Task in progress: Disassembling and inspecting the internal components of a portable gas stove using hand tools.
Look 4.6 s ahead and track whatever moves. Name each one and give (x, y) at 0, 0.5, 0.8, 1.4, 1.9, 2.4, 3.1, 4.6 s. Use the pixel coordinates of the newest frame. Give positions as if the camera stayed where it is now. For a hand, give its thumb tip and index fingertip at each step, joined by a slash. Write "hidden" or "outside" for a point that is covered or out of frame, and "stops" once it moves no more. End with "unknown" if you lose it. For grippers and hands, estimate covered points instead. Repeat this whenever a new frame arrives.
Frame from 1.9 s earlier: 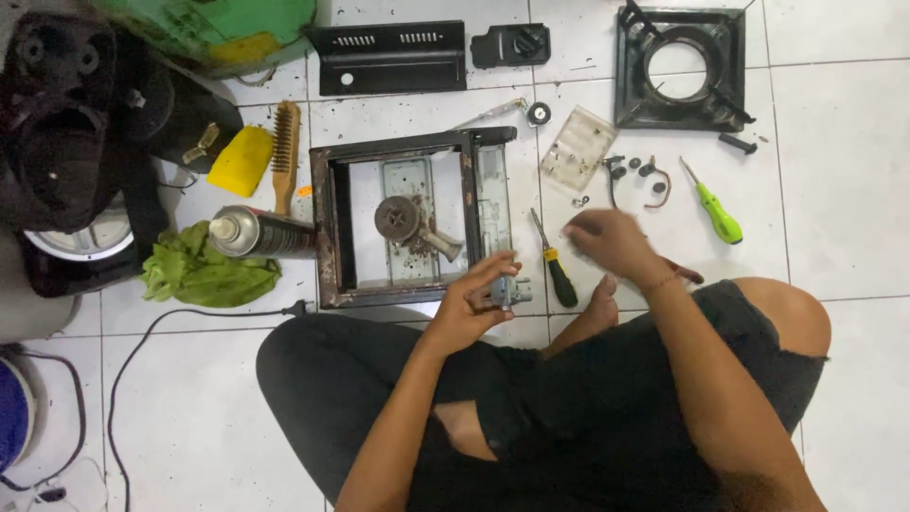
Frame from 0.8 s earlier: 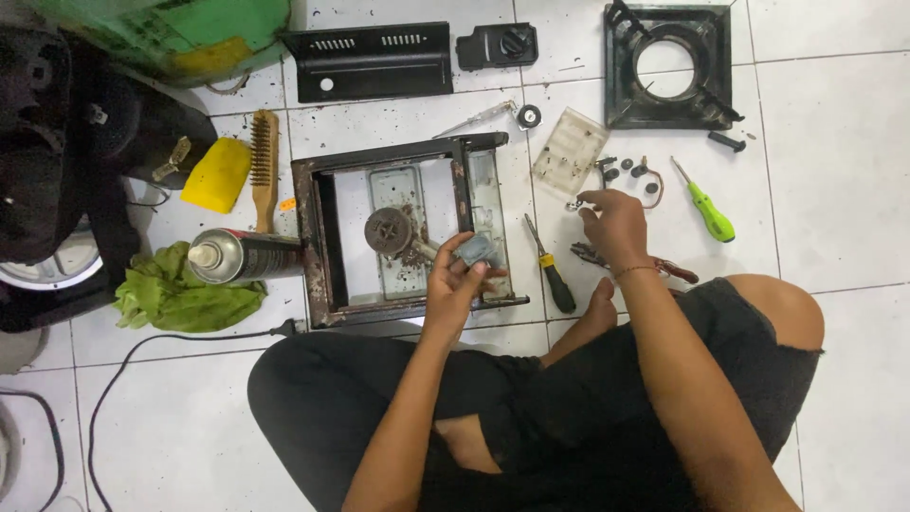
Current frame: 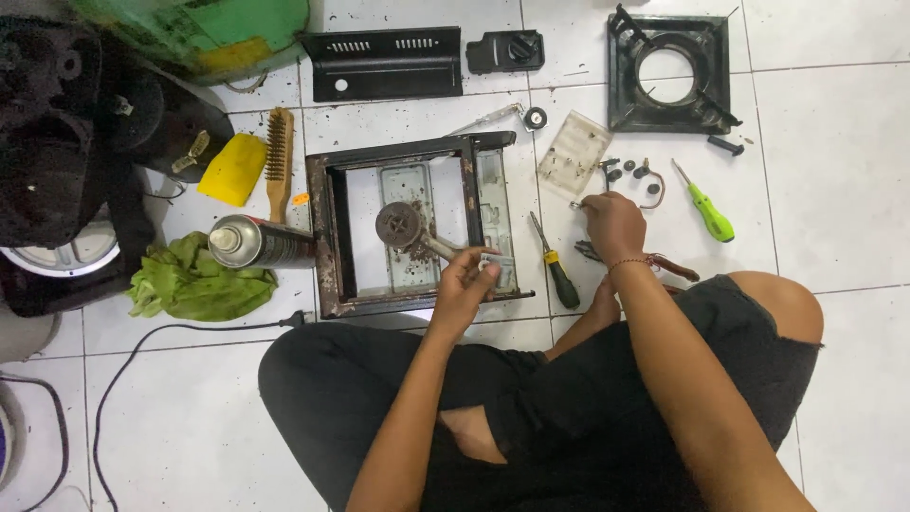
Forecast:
small metal valve fitting: (582, 205) (551, 249) (513, 265) (504, 262) hidden hidden hidden hidden
left hand: (497, 267)/(498, 255) (454, 245)/(473, 253) (464, 249)/(480, 253) (478, 253)/(487, 257) (488, 267)/(485, 241) (495, 273)/(494, 240) (484, 260)/(495, 248) (481, 260)/(498, 245)
right hand: (592, 211)/(583, 204) (553, 250)/(551, 239) (517, 266)/(512, 261) (507, 271)/(503, 259) (505, 271)/(501, 260) (514, 268)/(509, 257) (513, 280)/(504, 267) (604, 206)/(597, 192)

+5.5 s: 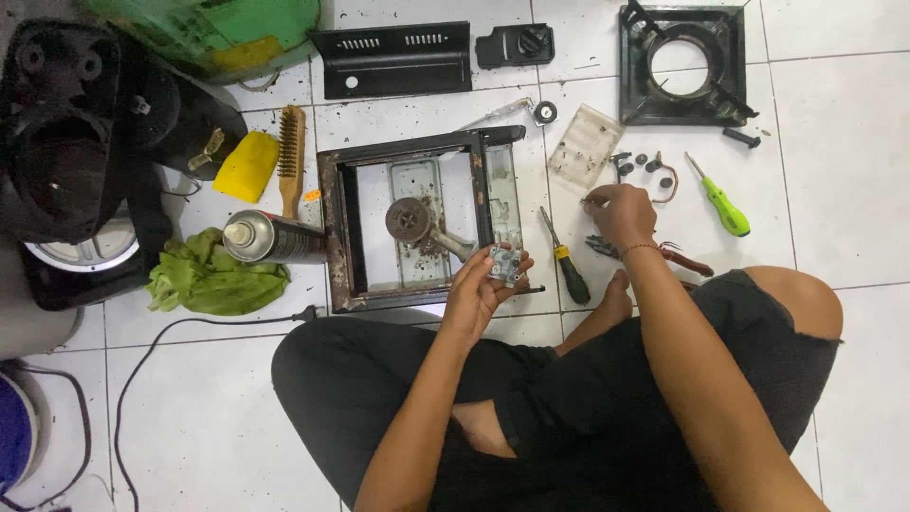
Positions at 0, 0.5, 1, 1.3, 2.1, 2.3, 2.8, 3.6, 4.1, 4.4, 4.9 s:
small metal nut: (584, 202) (585, 201) (583, 200) (583, 191) (532, 254) (535, 264) (522, 277) hidden hidden hidden hidden
left hand: (490, 258)/(507, 243) (490, 258)/(505, 242) (489, 256)/(502, 240) (489, 256)/(502, 240) (495, 256)/(505, 237) (502, 266)/(514, 248) (500, 286)/(516, 254) (505, 289)/(519, 257) stops
right hand: (596, 212)/(590, 201) (595, 210)/(590, 200) (593, 207)/(587, 196) (586, 199)/(586, 188) (539, 262)/(534, 252) (541, 271)/(535, 261) (529, 287)/(520, 276) stops

